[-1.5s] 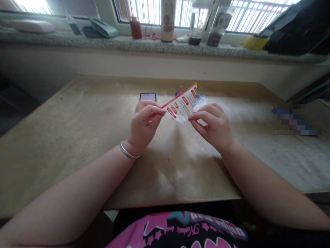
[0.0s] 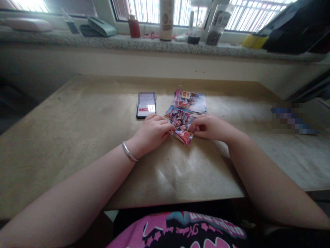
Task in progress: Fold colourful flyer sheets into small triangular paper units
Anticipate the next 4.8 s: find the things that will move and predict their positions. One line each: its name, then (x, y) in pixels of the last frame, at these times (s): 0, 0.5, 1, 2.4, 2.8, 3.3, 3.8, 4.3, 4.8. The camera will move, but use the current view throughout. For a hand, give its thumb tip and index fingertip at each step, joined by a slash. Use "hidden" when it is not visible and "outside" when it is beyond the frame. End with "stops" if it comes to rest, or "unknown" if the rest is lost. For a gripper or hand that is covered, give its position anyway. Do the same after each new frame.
left hand: (170, 132)/(174, 131) (169, 133)/(172, 136) (178, 143)/(183, 143) (181, 146)/(181, 140) (177, 140)/(182, 134) (177, 143)/(179, 135) (177, 141)/(180, 136) (174, 138)/(181, 134) (175, 139)/(180, 134)
right hand: (195, 133)/(190, 133) (193, 134)/(189, 133) (193, 135)/(187, 134) (191, 127)/(189, 128) (186, 128)/(185, 129) (185, 127)/(183, 127) (187, 122)/(185, 121) (185, 120)/(190, 117) (186, 117)/(193, 119)

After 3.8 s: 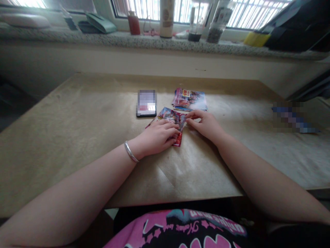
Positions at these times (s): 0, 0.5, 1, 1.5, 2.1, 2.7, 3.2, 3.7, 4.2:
folded colourful flyer sheet: (175, 121) (175, 120) (176, 120) (176, 120) (174, 119) (175, 119) (179, 127) (178, 131) (178, 125)
left hand: (176, 140)/(180, 134) (174, 137)/(181, 133) (175, 137)/(180, 133) (180, 141)/(182, 135) (180, 136)/(182, 134) (178, 141)/(181, 131) (179, 152)/(183, 114) (179, 148)/(181, 111) (175, 136)/(177, 104)
right hand: (187, 120)/(185, 120) (185, 118)/(190, 116) (186, 115)/(193, 118) (185, 118)/(190, 119) (184, 119)/(188, 120) (182, 121)/(186, 123) (186, 125)/(187, 125) (184, 128)/(184, 128) (184, 123)/(184, 124)

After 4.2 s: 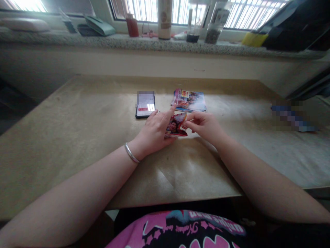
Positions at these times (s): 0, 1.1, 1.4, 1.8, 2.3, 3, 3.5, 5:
folded colourful flyer sheet: (177, 125) (173, 121) (175, 119) (175, 122) (175, 119) (175, 120) (176, 121) (177, 125)
left hand: (174, 137)/(176, 105) (174, 127)/(176, 111) (174, 126)/(177, 115) (178, 126)/(174, 124) (175, 125)/(170, 124) (174, 125)/(171, 126) (175, 125)/(172, 126) (179, 128)/(174, 130)
right hand: (183, 124)/(184, 125) (178, 125)/(177, 124) (181, 122)/(180, 123) (180, 124)/(178, 124) (182, 122)/(182, 123) (182, 123)/(181, 124) (181, 124)/(181, 126) (181, 128)/(179, 130)

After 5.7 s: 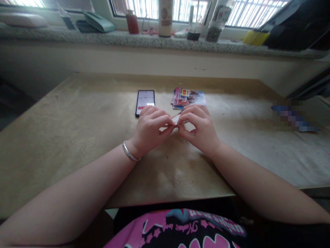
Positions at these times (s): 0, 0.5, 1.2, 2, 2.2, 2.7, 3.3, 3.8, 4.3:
folded colourful flyer sheet: (176, 121) (177, 120) (177, 118) (176, 108) (176, 112) (171, 113) (177, 119) stops
left hand: (177, 126)/(172, 127) (176, 124)/(170, 127) (175, 125)/(169, 126) (164, 117)/(169, 119) (163, 120)/(171, 122) (167, 129)/(178, 115) (172, 129)/(175, 125) (171, 131)/(170, 132) (173, 138)/(176, 138)
right hand: (181, 124)/(180, 126) (185, 121)/(184, 124) (183, 123)/(182, 123) (184, 123)/(181, 121) (181, 126)/(178, 119) (183, 125)/(178, 112) (186, 126)/(184, 127) (190, 125)/(188, 125) (186, 130)/(183, 131)

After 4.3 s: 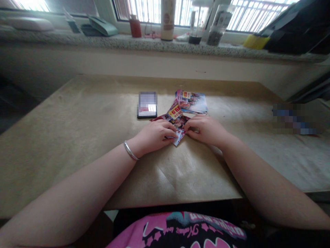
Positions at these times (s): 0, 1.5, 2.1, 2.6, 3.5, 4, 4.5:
left hand: (174, 140)/(177, 139) (175, 140)/(180, 139) (177, 141)/(182, 139) (177, 141)/(183, 141) (175, 137)/(177, 122) (177, 132)/(180, 122) (179, 141)/(179, 119)
right hand: (188, 132)/(185, 132) (187, 121)/(186, 120) (188, 118)/(186, 119) (187, 116)/(193, 107) (185, 119)/(185, 117) (185, 121)/(185, 115) (185, 121)/(186, 110)

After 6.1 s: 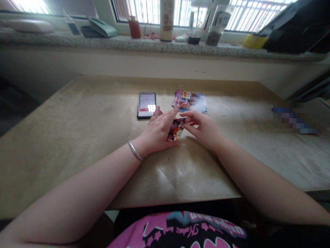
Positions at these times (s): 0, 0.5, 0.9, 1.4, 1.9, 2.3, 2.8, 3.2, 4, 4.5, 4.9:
folded colourful flyer sheet: (176, 129) (180, 128) (179, 126) (176, 121) (175, 121) (175, 122) (176, 123) (176, 123) (177, 121) stops
left hand: (179, 143)/(179, 106) (180, 144)/(181, 108) (177, 136)/(179, 104) (174, 128)/(174, 105) (178, 127)/(176, 117) (179, 127)/(180, 118) (180, 125)/(178, 122) (179, 124)/(175, 124) stops
right hand: (184, 126)/(179, 116) (186, 119)/(187, 113) (186, 119)/(189, 117) (185, 129)/(182, 116) (181, 127)/(180, 120) (181, 125)/(180, 121) (181, 124)/(179, 123) (182, 123)/(179, 122) (185, 121)/(184, 119) stops

